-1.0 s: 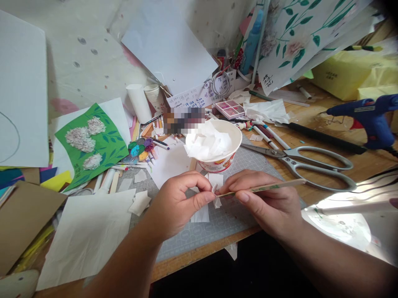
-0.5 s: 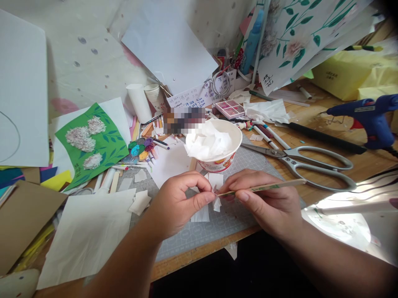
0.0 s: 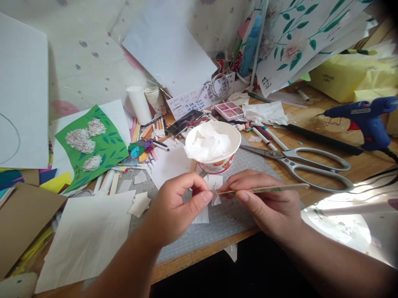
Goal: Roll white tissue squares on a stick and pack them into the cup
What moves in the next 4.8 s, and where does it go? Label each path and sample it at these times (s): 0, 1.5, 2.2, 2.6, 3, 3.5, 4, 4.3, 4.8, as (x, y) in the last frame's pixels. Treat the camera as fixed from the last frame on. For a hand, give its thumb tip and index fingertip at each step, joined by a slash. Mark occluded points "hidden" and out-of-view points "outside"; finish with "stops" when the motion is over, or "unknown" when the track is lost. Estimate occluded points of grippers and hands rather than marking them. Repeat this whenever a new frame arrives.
thin wooden stick with green print: (264, 190) (265, 189) (265, 127) (283, 128) (253, 175) (238, 179) (246, 171) (264, 174) (264, 179)
small white tissue square: (215, 198) (212, 185) (185, 157) (195, 148) hidden hidden hidden hidden hidden
left hand: (208, 189)/(206, 199) (205, 188)/(204, 198) (177, 165)/(182, 172) (199, 145)/(204, 151) (175, 166)/(183, 162) (201, 188)/(207, 194) (220, 196)/(213, 194) (214, 185)/(213, 187) (214, 182)/(211, 170)
right hand: (237, 194)/(230, 193) (236, 191)/(229, 189) (241, 129)/(236, 130) (256, 127)/(249, 127) (236, 180)/(231, 183) (224, 187)/(219, 189) (234, 175)/(230, 177) (244, 180)/(240, 173) (239, 185)/(235, 178)

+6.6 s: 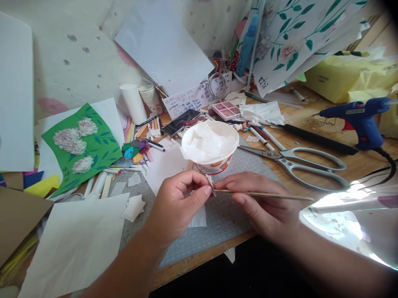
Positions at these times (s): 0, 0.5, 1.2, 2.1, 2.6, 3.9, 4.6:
thin wooden stick with green print: (264, 195) (260, 194) (261, 189) (281, 118) (251, 180) (255, 180) (255, 177)
left hand: (210, 186)/(210, 190) (209, 187)/(210, 192) (210, 186)/(210, 194) (198, 180)/(196, 194) (206, 180)/(206, 191) (211, 185)/(209, 190) (212, 185)/(204, 190)
right hand: (233, 197)/(224, 191) (230, 197)/(221, 192) (231, 193)/(226, 188) (243, 126)/(237, 123) (229, 188)/(222, 183) (229, 186)/(222, 182) (232, 185)/(226, 180)

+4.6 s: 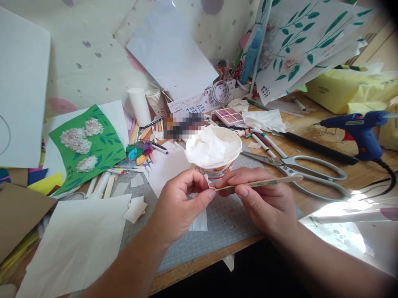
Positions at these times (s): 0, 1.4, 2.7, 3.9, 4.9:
thin wooden stick with green print: (259, 183) (262, 184) (259, 201) (303, 157) (262, 185)
small white tissue square: (210, 183) (215, 194) (210, 189) (213, 187) (213, 185)
left hand: (215, 189)/(207, 193) (218, 194)/(213, 202) (212, 190)/(211, 198) (209, 185)/(207, 196) (216, 191)/(212, 199)
right hand: (236, 190)/(231, 185) (240, 194)/(235, 187) (230, 198)/(219, 197) (256, 161)/(255, 153) (240, 192)/(236, 185)

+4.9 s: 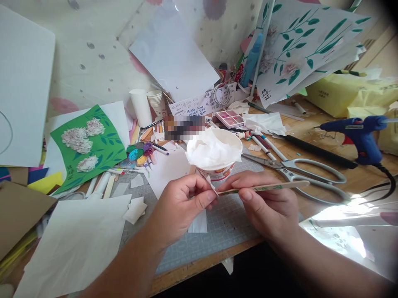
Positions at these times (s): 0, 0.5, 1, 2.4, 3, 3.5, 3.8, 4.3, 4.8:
thin wooden stick with green print: (263, 188) (264, 191) (265, 190) (262, 190) (262, 191) (262, 192) (264, 192) (263, 201) (261, 196)
small white tissue square: (213, 187) (212, 187) (214, 190) (215, 194) (215, 196) (215, 196) (214, 197) (212, 188) (211, 190)
right hand: (240, 194)/(237, 187) (239, 196)/(235, 190) (238, 195)/(234, 189) (236, 195)/(231, 192) (235, 196)/(230, 192) (235, 196)/(229, 195) (235, 195)/(229, 194) (232, 200)/(225, 201) (232, 198)/(224, 198)

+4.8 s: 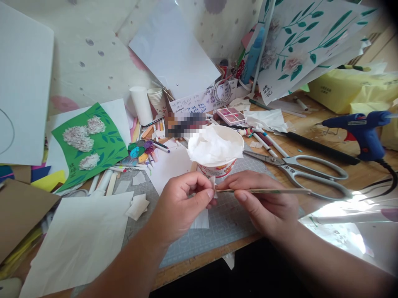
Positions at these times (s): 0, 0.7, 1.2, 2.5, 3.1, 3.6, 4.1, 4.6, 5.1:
thin wooden stick with green print: (263, 191) (268, 186) (267, 200) (293, 118) (311, 121) (309, 125) (263, 192) (261, 196) (266, 187)
small white tissue square: (213, 186) (214, 186) (209, 187) (214, 151) hidden hidden hidden hidden hidden
small white tissue square: hidden hidden hidden (215, 190) (215, 190) (210, 187) (214, 195) (217, 199) (221, 197)
left hand: (213, 192)/(213, 198) (209, 186)/(209, 194) (209, 189)/(205, 196) (206, 153)/(223, 166) (208, 179)/(209, 183) (206, 191)/(209, 194) (209, 188)/(209, 192) (217, 195)/(211, 188) (206, 197)/(206, 190)
right hand: (235, 194)/(226, 193) (239, 188)/(233, 185) (236, 192)/(225, 191) (275, 114)/(268, 121) (296, 112)/(284, 120) (282, 127)/(279, 129) (237, 196)/(235, 190) (232, 198)/(229, 193) (236, 188)/(231, 186)

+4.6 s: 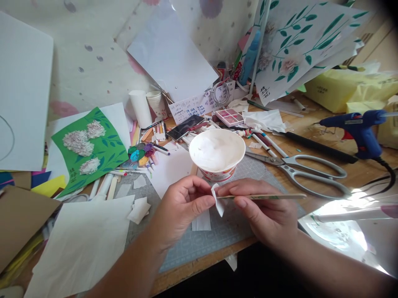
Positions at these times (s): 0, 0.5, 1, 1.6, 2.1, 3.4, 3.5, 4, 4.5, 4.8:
thin wooden stick with green print: (261, 197) (266, 188) (266, 207) (270, 205) (268, 207) (269, 207) (269, 206) (270, 204) (265, 221) (264, 225)
small white tissue square: (218, 200) (221, 199) (221, 204) (212, 205) (211, 213) (211, 211) (210, 211) (210, 206) (207, 197) (207, 197)
left hand: (218, 197)/(212, 190) (207, 199)/(207, 192) (223, 206)/(219, 188) (215, 198)/(214, 201) (217, 199)/(212, 202) (216, 197)/(209, 197) (216, 197)/(209, 197) (207, 189)/(202, 190) (211, 200)/(210, 209) (213, 201)/(211, 208)
right hand: (233, 200)/(229, 195) (237, 190)/(232, 188) (234, 209)/(226, 209) (238, 207)/(234, 202) (237, 213)/(236, 206) (238, 211)/(234, 210) (238, 210)/(234, 211) (237, 206)/(233, 207) (232, 213)/(222, 211) (230, 214)/(221, 213)

